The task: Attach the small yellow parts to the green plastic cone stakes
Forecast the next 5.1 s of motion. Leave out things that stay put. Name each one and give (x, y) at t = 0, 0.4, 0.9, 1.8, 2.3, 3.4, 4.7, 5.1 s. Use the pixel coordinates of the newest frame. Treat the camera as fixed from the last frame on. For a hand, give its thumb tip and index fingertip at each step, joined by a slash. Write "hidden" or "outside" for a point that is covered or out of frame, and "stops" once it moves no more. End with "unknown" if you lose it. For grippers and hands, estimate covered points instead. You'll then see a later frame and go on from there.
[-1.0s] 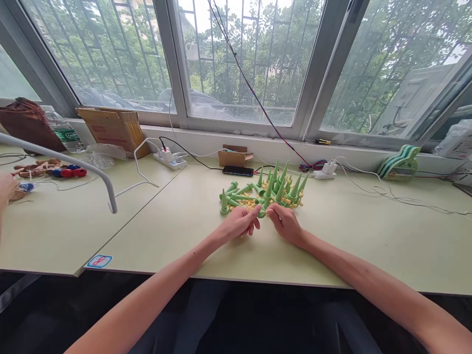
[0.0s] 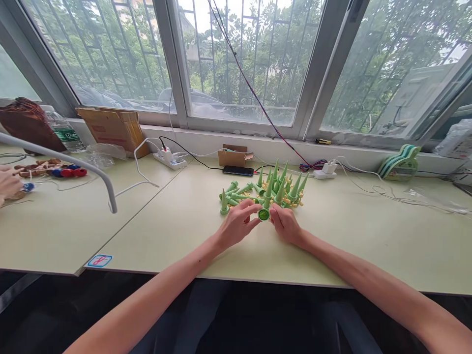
left hand: (262, 218)/(264, 213) (263, 211)/(257, 212) (262, 206)/(264, 230) (264, 218)/(264, 216) (257, 200)/(255, 223) (264, 219)/(262, 212) (267, 222)/(260, 222) (264, 215)/(261, 211)

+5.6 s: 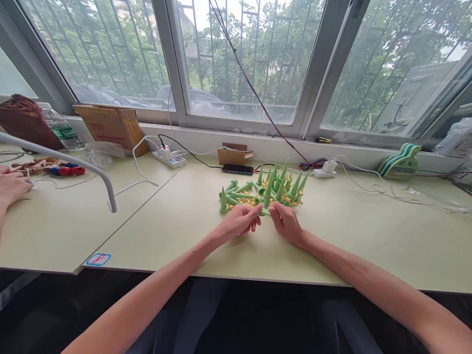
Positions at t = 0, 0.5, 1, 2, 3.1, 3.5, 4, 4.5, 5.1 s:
left hand: (264, 206)/(260, 228) (267, 215)/(260, 225) (263, 219)/(264, 212) (265, 210)/(258, 218) (261, 217)/(260, 217) (257, 213)/(260, 209) (256, 200)/(253, 204) (262, 214)/(252, 215) (264, 213)/(257, 203)

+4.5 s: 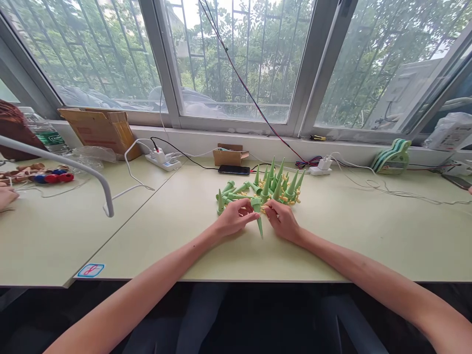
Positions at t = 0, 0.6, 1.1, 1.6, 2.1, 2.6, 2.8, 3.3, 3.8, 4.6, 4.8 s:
green plastic cone stake: (258, 215) (257, 205) (259, 210) (258, 207) (257, 209) (259, 204) (257, 207) (258, 215) (258, 214) (256, 218) (256, 221)
left hand: (260, 214)/(249, 216) (261, 214)/(255, 204) (257, 205)/(254, 219) (261, 220)/(257, 217) (258, 214)/(259, 207) (257, 204)/(259, 199) (259, 204)/(260, 200) (261, 216)/(259, 203) (262, 216)/(261, 202) (260, 208)/(262, 203) (261, 209)/(265, 207)

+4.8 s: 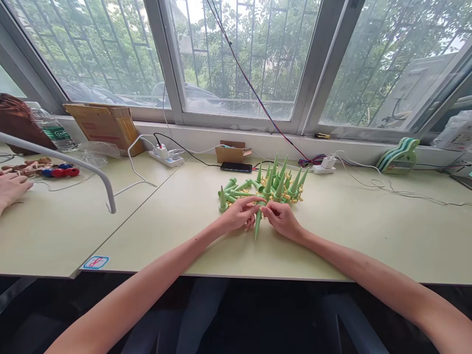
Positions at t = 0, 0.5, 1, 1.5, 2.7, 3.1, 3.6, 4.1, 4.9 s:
left hand: (263, 206)/(267, 204) (262, 211)/(268, 208) (262, 210)/(265, 206) (259, 211)/(256, 214) (253, 199)/(252, 204) (256, 203)/(254, 205) stops
right hand: (263, 208)/(268, 219) (259, 211)/(265, 222) (259, 212)/(269, 222) (266, 206)/(275, 218) (267, 211)/(267, 211) (267, 211)/(267, 213) (265, 207)/(266, 211) (265, 207)/(265, 213) (262, 211)/(260, 210)

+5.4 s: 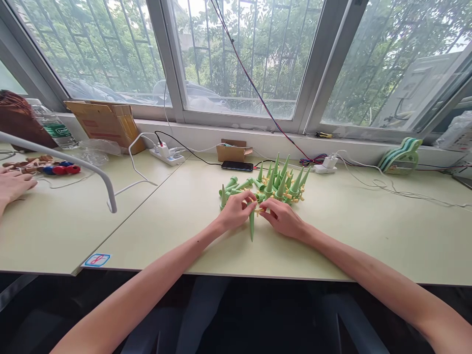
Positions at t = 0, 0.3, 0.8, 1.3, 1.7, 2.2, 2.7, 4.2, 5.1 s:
left hand: (258, 203)/(258, 203) (258, 203)/(258, 203) (259, 205)/(258, 204) (257, 203)/(257, 204) (258, 204)/(258, 204) (257, 204)/(257, 204) (257, 203)/(256, 204) (258, 204)/(257, 204) (261, 216)/(262, 206)
right hand: (262, 213)/(260, 211) (262, 212)/(261, 213) (262, 211)/(265, 217) (261, 215)/(260, 212) (262, 210)/(266, 219) (262, 212)/(265, 218) (261, 214)/(261, 212) (262, 211)/(264, 218) (263, 210)/(266, 216)

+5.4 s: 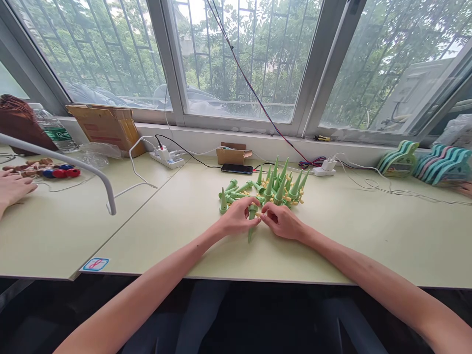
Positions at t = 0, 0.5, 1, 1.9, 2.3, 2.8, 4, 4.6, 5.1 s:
green plastic cone stake: (251, 219) (253, 219) (252, 219) (253, 219) (253, 219) (254, 218) (247, 195) (240, 187) (257, 153)
small yellow plastic valve: (258, 215) (260, 216) (259, 214) (259, 214) (260, 215) hidden (255, 200) (248, 194) (263, 157)
left hand: (259, 219)/(261, 209) (260, 220)/(261, 209) (260, 217)/(260, 208) (260, 218)/(260, 209) (260, 220)/(261, 210) (262, 214)/(261, 210) (254, 202)/(252, 202) (249, 194)/(246, 195) (263, 156)/(260, 161)

